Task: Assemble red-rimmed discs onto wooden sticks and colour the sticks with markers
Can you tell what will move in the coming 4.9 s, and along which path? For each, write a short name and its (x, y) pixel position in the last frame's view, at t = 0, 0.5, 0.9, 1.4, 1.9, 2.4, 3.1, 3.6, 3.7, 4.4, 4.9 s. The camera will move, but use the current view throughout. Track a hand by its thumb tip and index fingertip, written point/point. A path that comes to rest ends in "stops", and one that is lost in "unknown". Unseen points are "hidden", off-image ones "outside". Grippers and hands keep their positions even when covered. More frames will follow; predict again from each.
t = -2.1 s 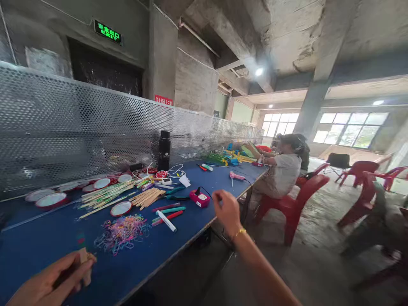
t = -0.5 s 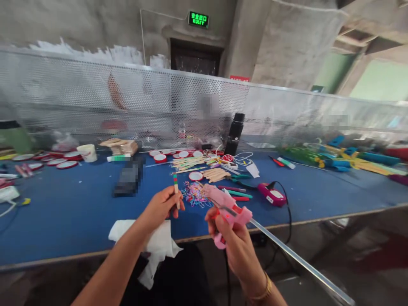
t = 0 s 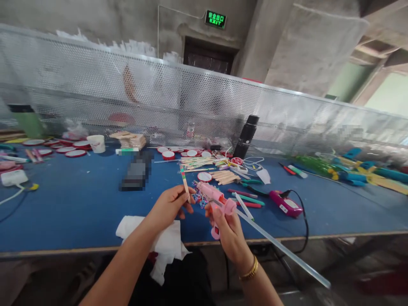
pink hot glue gun: (217, 201) (213, 200) (213, 201) (213, 200) (212, 201) (212, 202) (221, 168) (225, 165) (222, 166) (214, 171) (223, 229)
wooden stick with green and red stripes: (186, 184) (188, 187) (188, 185) (189, 185) (188, 185) (188, 185) (194, 193) (199, 198) (195, 205) (184, 207) (187, 200)
left hand: (194, 194)/(195, 194) (196, 198)/(195, 201) (196, 201)/(195, 204) (195, 203)/(196, 206) (195, 202)/(195, 204) (194, 201)/(194, 203) (197, 208)/(198, 210) (199, 199)/(201, 201) (195, 192)/(198, 196) (188, 190)/(187, 185) (185, 188)/(183, 186)
right hand: (214, 208)/(204, 209) (212, 209)/(202, 213) (210, 209)/(202, 217) (210, 208)/(203, 218) (209, 209)/(204, 220) (208, 211)/(204, 220) (203, 173)/(202, 178) (203, 173)/(208, 177) (199, 176)/(206, 178) (199, 174)/(199, 183) (214, 236)/(209, 244)

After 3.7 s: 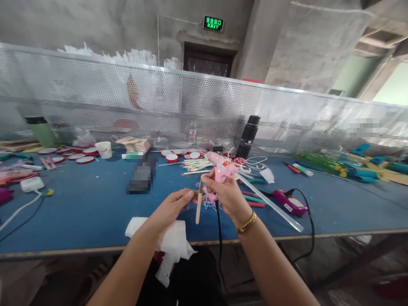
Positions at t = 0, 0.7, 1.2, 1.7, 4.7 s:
pink hot glue gun: (223, 167) (216, 172) (226, 227) (221, 224) (222, 229)
wooden stick with green and red stripes: (199, 205) (188, 207) (191, 201) (193, 205) (192, 202)
left hand: (198, 193)/(202, 197) (192, 190)/(191, 186) (188, 189)/(187, 187) stops
right hand: (202, 177)/(208, 178) (202, 175)/(202, 184) (217, 233)/(214, 241) (211, 229)/(213, 244) (208, 240)/(206, 223)

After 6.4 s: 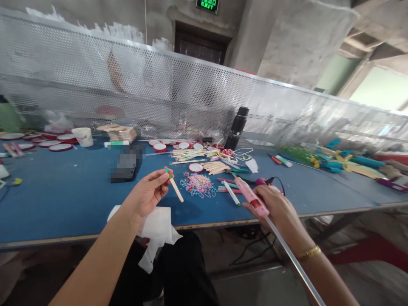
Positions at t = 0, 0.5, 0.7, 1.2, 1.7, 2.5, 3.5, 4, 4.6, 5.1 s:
pink hot glue gun: (252, 198) (242, 184) (239, 184) (237, 178) stops
wooden stick with green and red stripes: (175, 185) (174, 186) (175, 187) (174, 190) (170, 191) (173, 188) (175, 192) (176, 197) (189, 181) (192, 173)
red-rimmed white disc: (196, 167) (196, 167) (196, 167) (196, 167) (196, 167) (195, 166) (188, 175) (179, 186) (179, 186) (184, 189)
left hand: (170, 175)/(169, 172) (169, 175)/(168, 172) (169, 175)/(169, 172) (170, 177)/(170, 173) (171, 177)/(170, 171) (168, 174)/(165, 172) (170, 178)/(168, 175) (174, 181)/(173, 179) (178, 183)/(177, 174) (184, 181)/(176, 183)
right hand: (244, 201)/(251, 201) (240, 189)/(245, 187) (241, 193)/(241, 184) (222, 176)/(220, 176) (197, 162)/(196, 163) (200, 171)/(198, 160) (193, 183)/(199, 179) (183, 187)/(183, 178) (188, 156)/(193, 162) (191, 160)/(195, 164)

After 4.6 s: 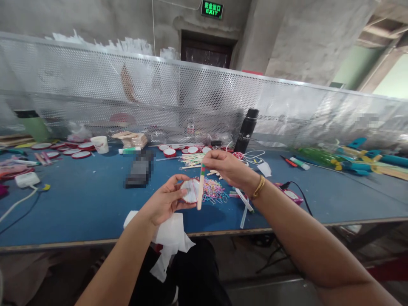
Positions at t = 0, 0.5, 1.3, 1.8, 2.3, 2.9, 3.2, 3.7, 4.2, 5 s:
wooden stick with green and red stripes: (201, 187) (204, 178) (196, 179) (195, 178) (195, 178) (192, 177) (190, 178) (190, 179) (189, 179) (182, 175)
left hand: (190, 189)/(189, 180) (196, 187)/(188, 188) (194, 186)/(185, 188) (193, 185)/(184, 188) (193, 185)/(184, 189) (189, 185)/(181, 189) (187, 184)/(180, 189) (189, 184)/(183, 180) (189, 191)/(186, 183) (185, 186)/(177, 179)
right hand: (200, 162)/(204, 167) (202, 165)/(207, 169) (193, 168)/(196, 173) (193, 167)/(196, 174) (194, 168)/(196, 174) (192, 169)/(193, 169) (189, 188)/(193, 177) (192, 186)/(197, 176) (192, 188)/(196, 178) (189, 205)/(194, 196)

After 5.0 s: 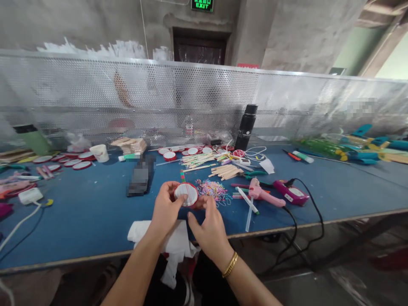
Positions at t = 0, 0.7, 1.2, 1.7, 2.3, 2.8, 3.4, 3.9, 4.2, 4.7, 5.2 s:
wooden stick with green and red stripes: (184, 181) (192, 165) (193, 173) (195, 177) stops
red-rimmed white disc: (186, 195) (194, 175) (195, 183) (196, 190) stops
left hand: (187, 193)/(179, 185) (193, 176)/(186, 168) (195, 185)/(188, 177) (198, 192)/(193, 184) (201, 189)/(198, 184) (198, 181)/(196, 189) (196, 177)/(195, 187) (195, 176)/(195, 187) (195, 178)/(194, 189) (196, 179)/(195, 192) (193, 177)/(194, 187)
right hand: (193, 212)/(196, 202) (167, 250)/(166, 228) (202, 212)/(204, 210) (201, 205)/(204, 182) (197, 203)/(204, 183) stops

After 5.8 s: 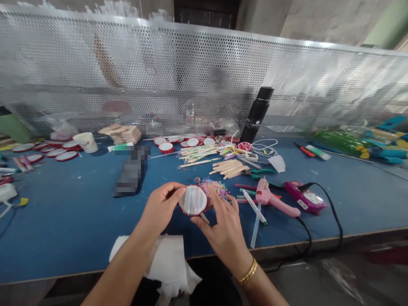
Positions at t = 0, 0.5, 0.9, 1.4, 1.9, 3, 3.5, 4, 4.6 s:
pink hot glue gun: (270, 197) (270, 197) (270, 197) (270, 197) (268, 195) (253, 240) (240, 235) (240, 232) (225, 229)
wooden stick with green and red stripes: (205, 218) (200, 212) (199, 211) (193, 199) (187, 206) (195, 204) (176, 210) (194, 214) (196, 218)
red-rimmed white disc: (193, 200) (182, 195) (179, 202) (187, 223) stops
left hand: (186, 187)/(188, 191) (173, 181)/(176, 183) (170, 184)/(176, 188) (188, 183)/(190, 189) (189, 183)/(189, 182) (187, 184)/(185, 189) (190, 187)/(187, 184) (189, 187)/(185, 188) (191, 189)/(184, 192)
right hand: (193, 216)/(207, 186) (206, 219)/(208, 220) (210, 214)/(210, 216) (205, 208)/(205, 217) (277, 205)/(273, 195) (258, 256)/(228, 244) (244, 250)/(220, 239) (242, 248)/(220, 240) (227, 237)/(209, 231)

